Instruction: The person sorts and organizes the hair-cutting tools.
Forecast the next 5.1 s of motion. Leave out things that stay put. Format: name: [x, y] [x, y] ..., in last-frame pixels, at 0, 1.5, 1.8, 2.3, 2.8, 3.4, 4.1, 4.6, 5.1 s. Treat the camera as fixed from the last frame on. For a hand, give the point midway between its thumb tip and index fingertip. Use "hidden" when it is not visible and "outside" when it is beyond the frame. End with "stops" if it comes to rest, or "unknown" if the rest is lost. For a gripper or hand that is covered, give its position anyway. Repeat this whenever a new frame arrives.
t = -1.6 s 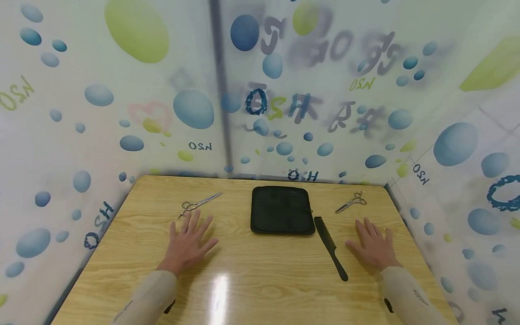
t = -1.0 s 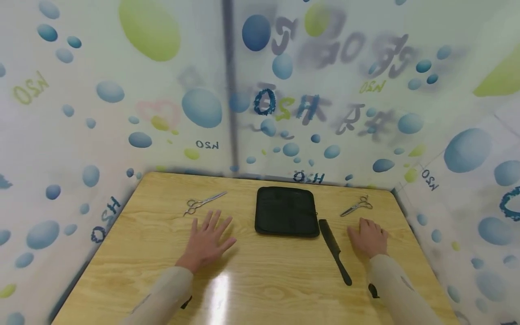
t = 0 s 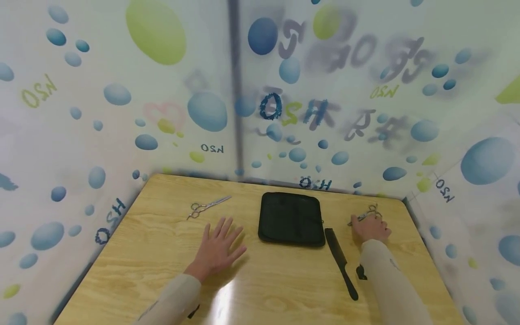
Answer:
silver thinning scissors: [366, 215] [365, 219] [365, 219] [360, 225] [351, 225] [351, 226] [332, 215] [312, 218] [283, 232]
right hand: [358, 219] [364, 225] [365, 228] [360, 235] [352, 235] [351, 235] [331, 221] [310, 221] [285, 230]

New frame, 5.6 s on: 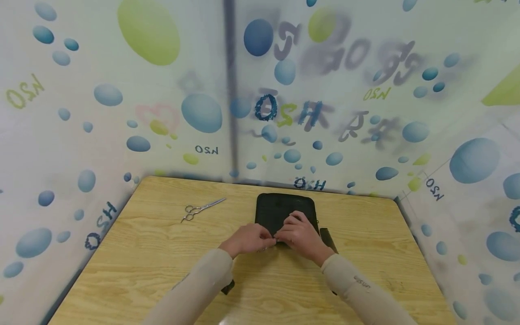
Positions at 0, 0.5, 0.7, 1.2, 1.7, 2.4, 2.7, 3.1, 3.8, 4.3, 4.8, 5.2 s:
silver thinning scissors: [273, 239] [270, 241] [268, 238] [260, 228] [256, 225] [247, 222] [244, 222] [244, 227] [244, 227] [247, 226] [251, 225] [254, 224]
black zippered tool case: [286, 218] [286, 218] [286, 218] [286, 218] [287, 219] [286, 223] [282, 232] [279, 243] [278, 248] stops
left hand: [270, 243] [268, 246] [262, 244] [248, 236] [244, 230] [236, 226] [234, 226] [231, 230] [233, 228] [236, 227] [241, 224] [243, 222]
right hand: [272, 238] [270, 237] [275, 233] [299, 223] [305, 222] [302, 232] [300, 239] [297, 248] [297, 252] stops

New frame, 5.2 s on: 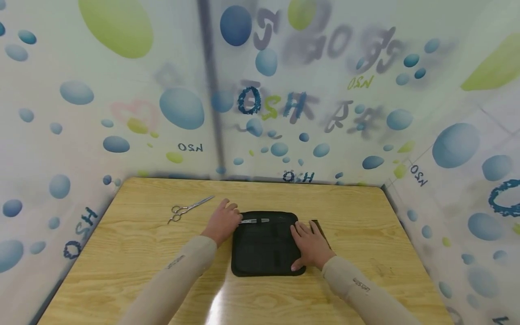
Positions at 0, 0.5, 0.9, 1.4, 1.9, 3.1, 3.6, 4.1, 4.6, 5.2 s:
silver thinning scissors: [243, 221] [243, 222] [244, 222] [243, 222] [245, 222] [250, 221] [252, 221] [253, 221] [255, 221] [258, 221]

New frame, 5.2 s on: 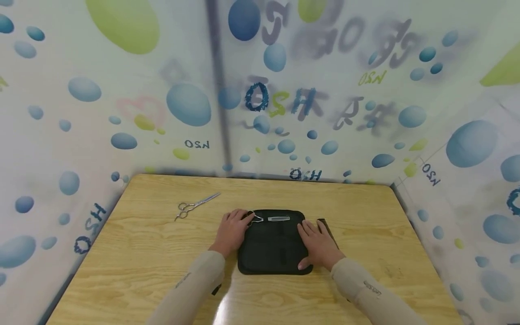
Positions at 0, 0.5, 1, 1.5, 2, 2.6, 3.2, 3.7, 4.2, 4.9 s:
left hand: [247, 220] [248, 219] [252, 220] [253, 220] [254, 220] [255, 219] [255, 219] [255, 220] [241, 215] [193, 207]

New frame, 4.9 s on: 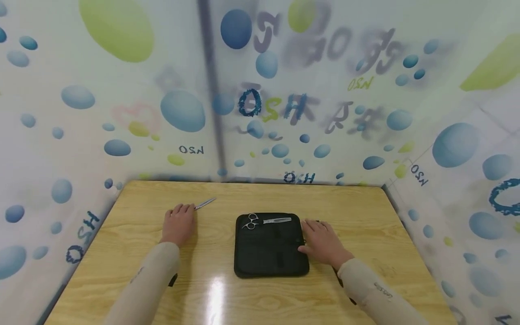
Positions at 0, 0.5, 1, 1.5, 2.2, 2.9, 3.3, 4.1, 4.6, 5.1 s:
silver pointed cutting scissors: [197, 208] [195, 211] [196, 216] [196, 218] [202, 220] [203, 211] [209, 206] [230, 209] [246, 217] [255, 221]
left hand: [188, 212] [185, 214] [187, 220] [189, 221] [194, 227] [197, 219] [206, 211] [229, 211] [246, 219] [254, 223]
right hand: [296, 235] [299, 235] [298, 235] [298, 236] [294, 237] [290, 237] [282, 237] [267, 236] [259, 228] [257, 233]

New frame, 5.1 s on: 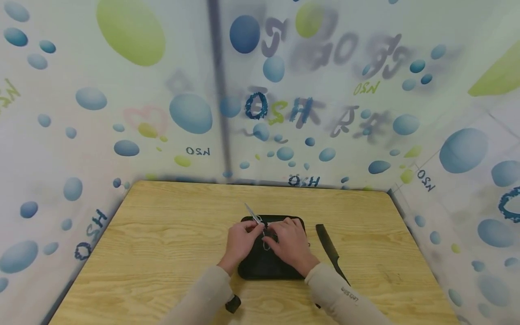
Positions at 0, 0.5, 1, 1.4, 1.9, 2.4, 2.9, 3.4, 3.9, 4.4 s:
silver pointed cutting scissors: [259, 223] [261, 224] [273, 227] [291, 224] [304, 228] [309, 234] [309, 236] [306, 236] [302, 235] [298, 234]
left hand: [259, 225] [261, 227] [260, 231] [248, 239] [245, 246] [244, 254] stops
right hand: [262, 235] [263, 235] [271, 230] [288, 229] [303, 232] [311, 236] [309, 236] [306, 236] [302, 234] [299, 233]

